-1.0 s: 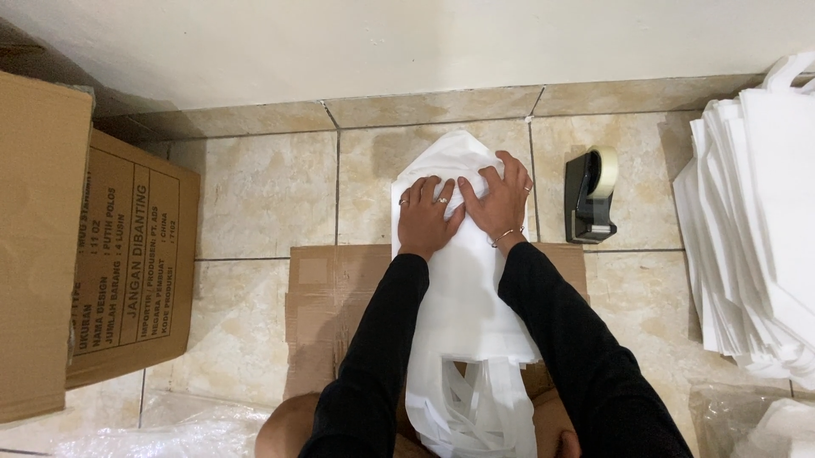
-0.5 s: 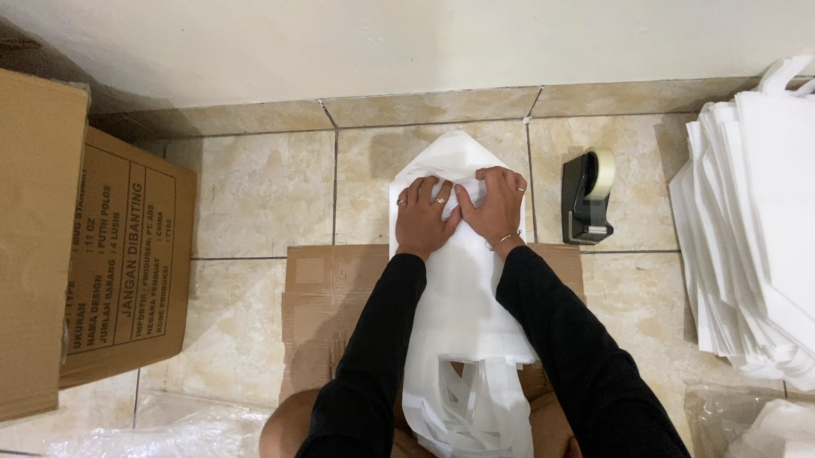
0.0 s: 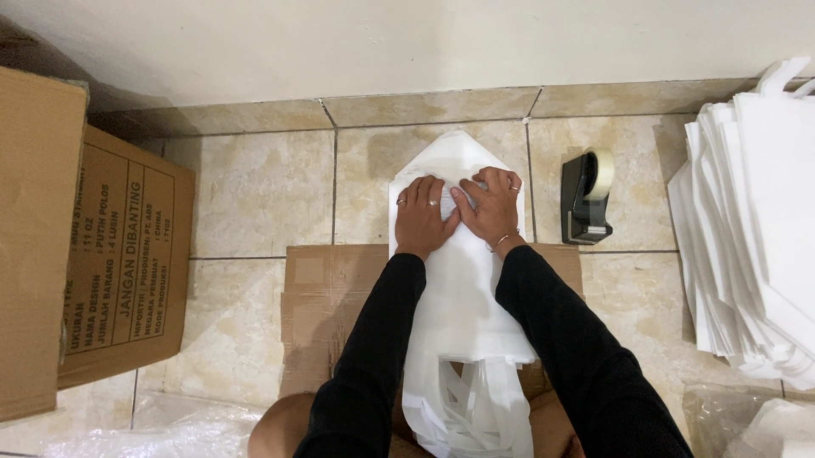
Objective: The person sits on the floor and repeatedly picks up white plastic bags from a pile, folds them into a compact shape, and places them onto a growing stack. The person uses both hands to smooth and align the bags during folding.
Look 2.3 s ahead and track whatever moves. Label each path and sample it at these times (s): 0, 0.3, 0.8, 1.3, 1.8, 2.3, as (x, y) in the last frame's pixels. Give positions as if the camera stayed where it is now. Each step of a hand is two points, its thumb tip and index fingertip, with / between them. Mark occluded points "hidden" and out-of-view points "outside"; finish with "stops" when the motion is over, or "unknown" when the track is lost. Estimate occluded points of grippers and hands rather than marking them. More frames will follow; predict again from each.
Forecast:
right hand: (455, 191)/(462, 187) (457, 190)/(463, 187) (472, 184)/(470, 181) (467, 180)/(476, 170) (468, 179)/(478, 167) (467, 180)/(477, 175)

